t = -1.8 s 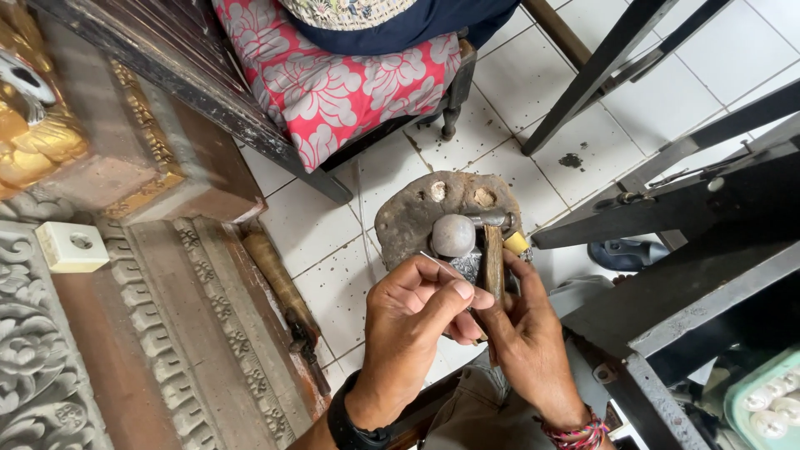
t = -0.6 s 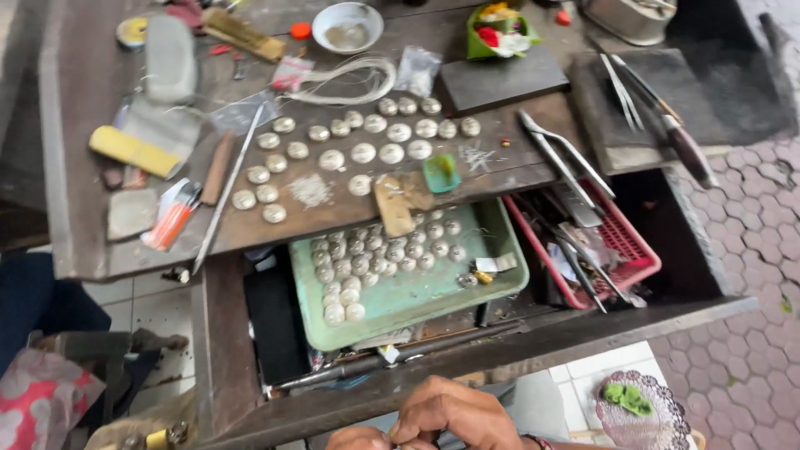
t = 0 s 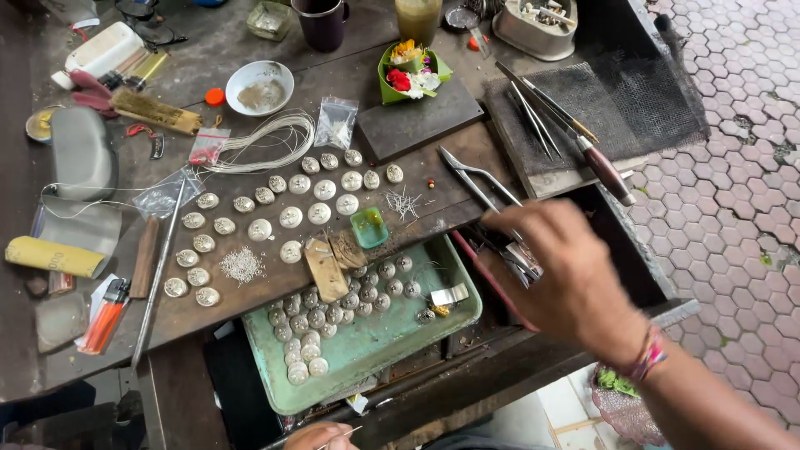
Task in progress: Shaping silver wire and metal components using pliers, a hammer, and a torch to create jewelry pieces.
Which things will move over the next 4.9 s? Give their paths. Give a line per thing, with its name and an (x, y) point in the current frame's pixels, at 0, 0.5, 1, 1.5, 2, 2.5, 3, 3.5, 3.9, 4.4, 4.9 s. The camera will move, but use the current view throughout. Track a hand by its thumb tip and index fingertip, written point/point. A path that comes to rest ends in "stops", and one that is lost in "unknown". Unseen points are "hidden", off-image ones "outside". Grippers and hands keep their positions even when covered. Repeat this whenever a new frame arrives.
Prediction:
short silver wire: (340, 437) (351, 413) (332, 417) outside outside (362, 429) (396, 403) (544, 163) (556, 151) (549, 156) (547, 154)
bunch of tweezers and wooden-handled tool: (562, 125) (526, 96) (575, 120) (642, 153) (539, 268) (546, 274) stops
left hand: (339, 433)/(350, 429) (327, 421)/(337, 417) (313, 425)/(322, 421) (341, 434)/(335, 428) (339, 441)/(338, 429) (367, 419)/(370, 413) (405, 407)/(403, 394) (408, 411)/(399, 394) (413, 407)/(403, 390) (415, 408)/(405, 389) (407, 408)/(403, 388)
right hand: (482, 259)/(487, 224) (548, 127)/(559, 142) unknown

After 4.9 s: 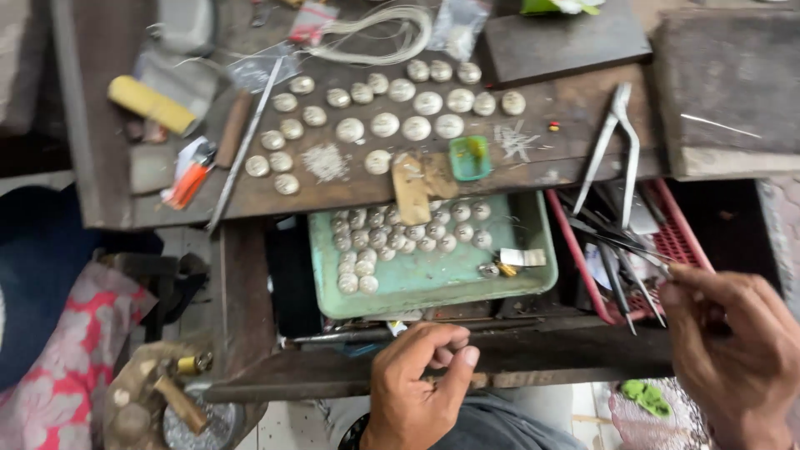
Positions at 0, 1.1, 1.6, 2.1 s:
orange lighter: (190, 177) hidden hidden (324, 334)
right hand: (670, 281)/(677, 268) (678, 309)/(686, 301) (680, 309)/(684, 306) (657, 306)/(657, 309)

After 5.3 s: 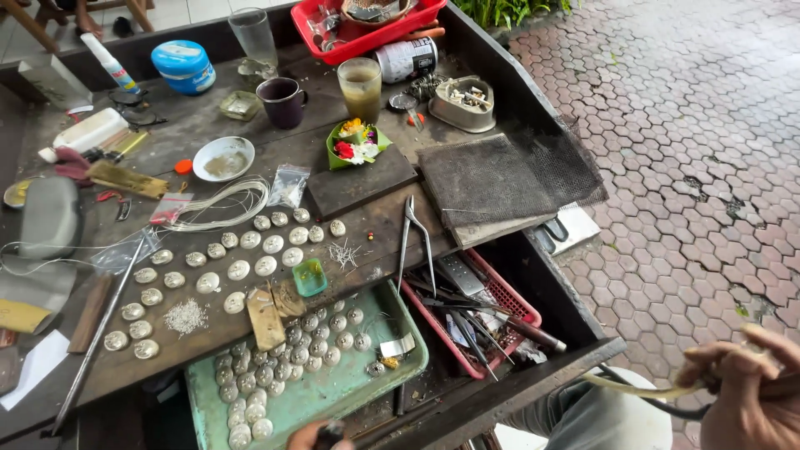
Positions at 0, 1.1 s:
orange lighter: (329, 436) (433, 365)
black gas torch with hose: (731, 373) (508, 389)
left hand: (349, 440)/(341, 420) (418, 347)/(456, 403)
right hand: (756, 340)/(746, 330) (529, 440)/(524, 417)

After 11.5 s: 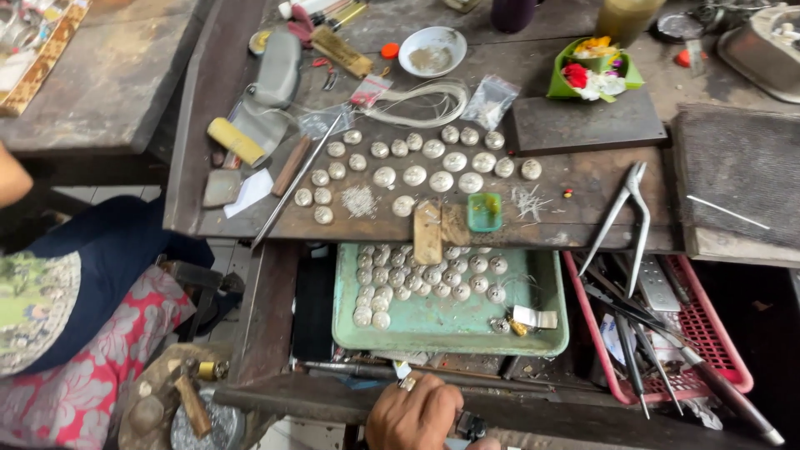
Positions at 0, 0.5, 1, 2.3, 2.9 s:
orange lighter: (468, 426) (357, 348) (238, 206) (237, 213) (237, 213)
left hand: (496, 424)/(456, 415) (322, 382)/(357, 361) (236, 221)/(226, 209) (250, 365)/(243, 358) (267, 361)/(260, 350)

